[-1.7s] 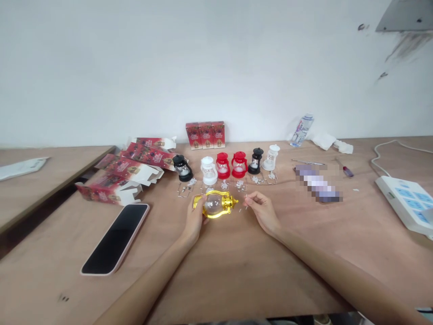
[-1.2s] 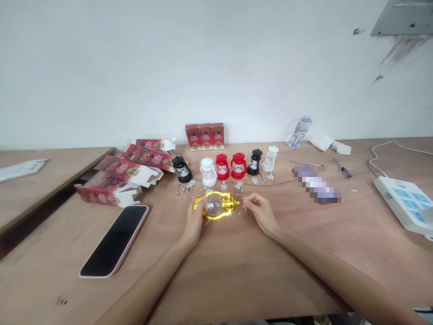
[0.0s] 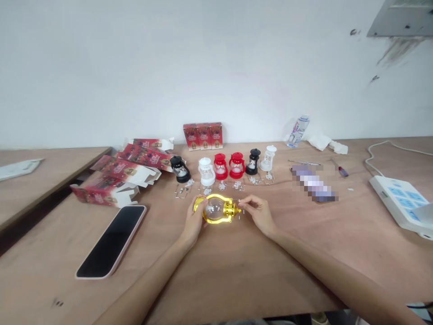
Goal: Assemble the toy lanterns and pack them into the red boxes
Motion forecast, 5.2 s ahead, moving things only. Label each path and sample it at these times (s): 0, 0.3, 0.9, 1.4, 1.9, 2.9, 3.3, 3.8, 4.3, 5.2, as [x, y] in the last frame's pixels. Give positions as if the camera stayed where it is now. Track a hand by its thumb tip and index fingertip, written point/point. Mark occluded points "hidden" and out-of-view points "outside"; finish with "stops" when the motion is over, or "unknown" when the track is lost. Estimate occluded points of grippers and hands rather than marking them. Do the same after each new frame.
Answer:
gold toy lantern: [216, 209] [217, 210] [223, 201] [224, 203] [262, 199] stops
thin wire lantern handle: [239, 211] [239, 211] [244, 193] hidden hidden hidden hidden hidden hidden hidden
red lantern box: [124, 172] [124, 172] [124, 172] [124, 172] [124, 174] [218, 205] [219, 208] [216, 218] [209, 223] [218, 224]
left hand: [209, 199]/[207, 201] [208, 201]/[206, 201] [223, 211]/[210, 201] [223, 214]/[212, 203] [130, 186]/[142, 164] [227, 214]/[217, 205] [224, 221]/[222, 211] [226, 228]/[214, 218] [221, 225]/[219, 217] [233, 237]/[223, 227]
right hand: [238, 204]/[240, 207] [239, 203]/[240, 206] [248, 196]/[248, 194] [226, 211]/[235, 178] [256, 205]/[258, 183] [240, 194]/[224, 202] [243, 200]/[226, 200] [236, 212]/[225, 212] [234, 224]/[228, 219] [225, 234]/[221, 204]

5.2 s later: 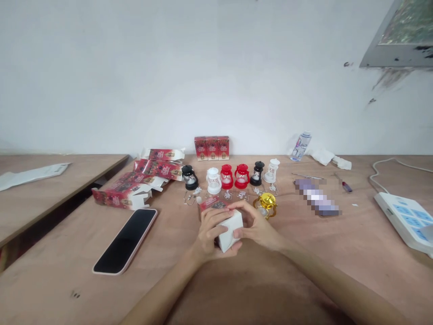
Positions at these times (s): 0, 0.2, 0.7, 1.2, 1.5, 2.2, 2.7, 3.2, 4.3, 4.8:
gold toy lantern: [267, 206] [267, 206] [267, 206] [275, 201] [247, 201] [236, 202] [241, 215] stops
red lantern box: [226, 226] [230, 198] [226, 209] [233, 210] [229, 220] [232, 215] [237, 216] [238, 218] [237, 220] [237, 222]
left hand: [238, 242]/[230, 230] [224, 230]/[213, 204] [231, 217]/[218, 193] [238, 230]/[218, 211] [237, 230]/[217, 212] [237, 230]/[218, 207] [237, 231]/[237, 207] [235, 229]/[235, 206] [237, 234]/[219, 209] [238, 234]/[218, 209]
right hand: [231, 237]/[228, 210] [237, 226]/[237, 213] [249, 229]/[242, 227] [272, 209]/[284, 181] [247, 207]/[255, 173] [235, 212]/[240, 203] [250, 203]/[239, 192] [244, 198]/[231, 192] [247, 195]/[241, 190] [237, 205]/[233, 188]

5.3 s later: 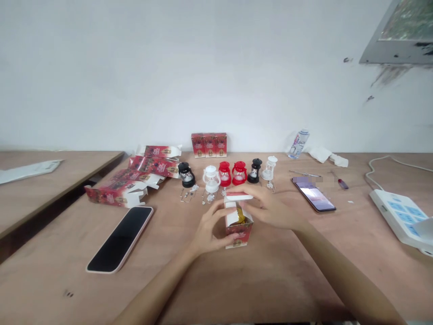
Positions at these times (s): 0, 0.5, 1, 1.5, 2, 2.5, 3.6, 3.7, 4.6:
red lantern box: [237, 224] [235, 224] [247, 187] [238, 142] [232, 144] stops
white toy lantern: [269, 169] [269, 169] [269, 169] [269, 169] [269, 169] [269, 169] [232, 228] [231, 225] [232, 210]
left hand: [237, 234]/[235, 211] [234, 230]/[219, 201] [238, 235]/[227, 197] [235, 228]/[233, 210] [235, 230]/[233, 210] [235, 227]/[234, 207] [234, 232]/[253, 233] [232, 230]/[248, 228] [226, 219]/[227, 204]
right hand: [241, 205]/[225, 192] [234, 216]/[218, 206] [252, 190]/[244, 158] [239, 143]/[238, 130] [234, 143]/[234, 126] [283, 165]/[290, 148] unknown

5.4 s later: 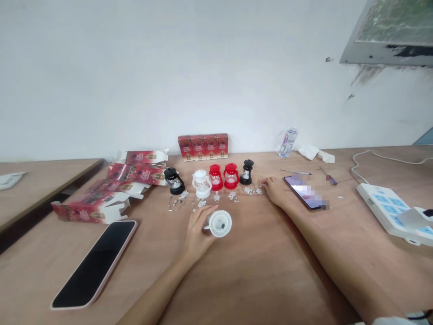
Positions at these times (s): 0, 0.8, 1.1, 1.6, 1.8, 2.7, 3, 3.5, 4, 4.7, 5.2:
white toy lantern: [219, 224] [219, 224] [220, 225] [220, 225] [219, 224] [220, 216] [221, 218] [215, 215] [215, 222] [214, 228] [213, 227]
silver button battery: hidden hidden hidden hidden hidden [244, 211] [246, 207] [220, 213] [217, 216] [214, 225] hidden
left hand: [219, 226]/[218, 208] [219, 227]/[219, 209] [219, 227]/[220, 209] [219, 226]/[219, 209] [218, 226]/[218, 209] [219, 223]/[216, 205] [219, 224]/[217, 205] [216, 225]/[210, 208] [222, 231]/[206, 214] [212, 240]/[219, 217] [212, 238]/[218, 214]
right hand: [263, 184]/[263, 185] [265, 185]/[263, 185] [264, 185]/[261, 184] [264, 184]/[262, 186] [265, 185]/[261, 186] [246, 209]/[242, 210] [245, 207]/[247, 210] [222, 212]/[220, 214] [217, 215]/[218, 219] [222, 219]/[216, 227] [233, 207]/[228, 210]

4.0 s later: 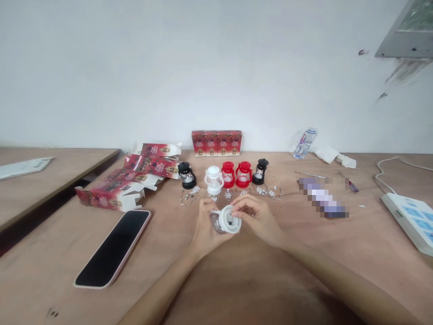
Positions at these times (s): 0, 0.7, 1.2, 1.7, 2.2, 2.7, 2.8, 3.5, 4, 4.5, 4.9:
silver button battery: [231, 214] [228, 222] hidden hidden hidden hidden hidden hidden hidden hidden hidden
silver button battery: [254, 214] [254, 214] [254, 214] [254, 215] [228, 221] hidden hidden hidden hidden hidden hidden
silver button battery: [257, 219] [257, 219] [257, 219] [257, 219] [257, 219] [258, 220] [257, 220] [227, 222] [225, 220] [225, 219] hidden
left hand: [234, 229]/[220, 211] [224, 237]/[232, 215] [224, 235]/[231, 212] stops
right hand: [232, 213]/[233, 217] [237, 218]/[230, 224] [249, 206]/[243, 209] [252, 212]/[253, 217] [232, 220]/[230, 223] [258, 217]/[255, 218] [257, 218]/[257, 221] [232, 222]/[231, 225] [235, 228]/[227, 222] [231, 214]/[228, 220] [225, 218]/[230, 209]

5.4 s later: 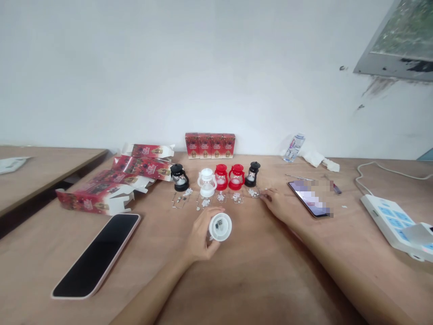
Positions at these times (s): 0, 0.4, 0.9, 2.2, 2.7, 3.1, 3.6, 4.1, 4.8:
small white battery cover: [262, 195] [241, 205] [220, 231] [223, 229] [222, 230] [221, 229] [221, 231] [222, 230] hidden
right hand: [262, 196]/[261, 195] [245, 205]/[243, 200] [228, 234]/[222, 236] [223, 231]/[221, 229] [228, 238]/[219, 238] [225, 233]/[222, 233] [229, 236]/[218, 238] [218, 233]/[225, 215] [224, 229]/[220, 233]

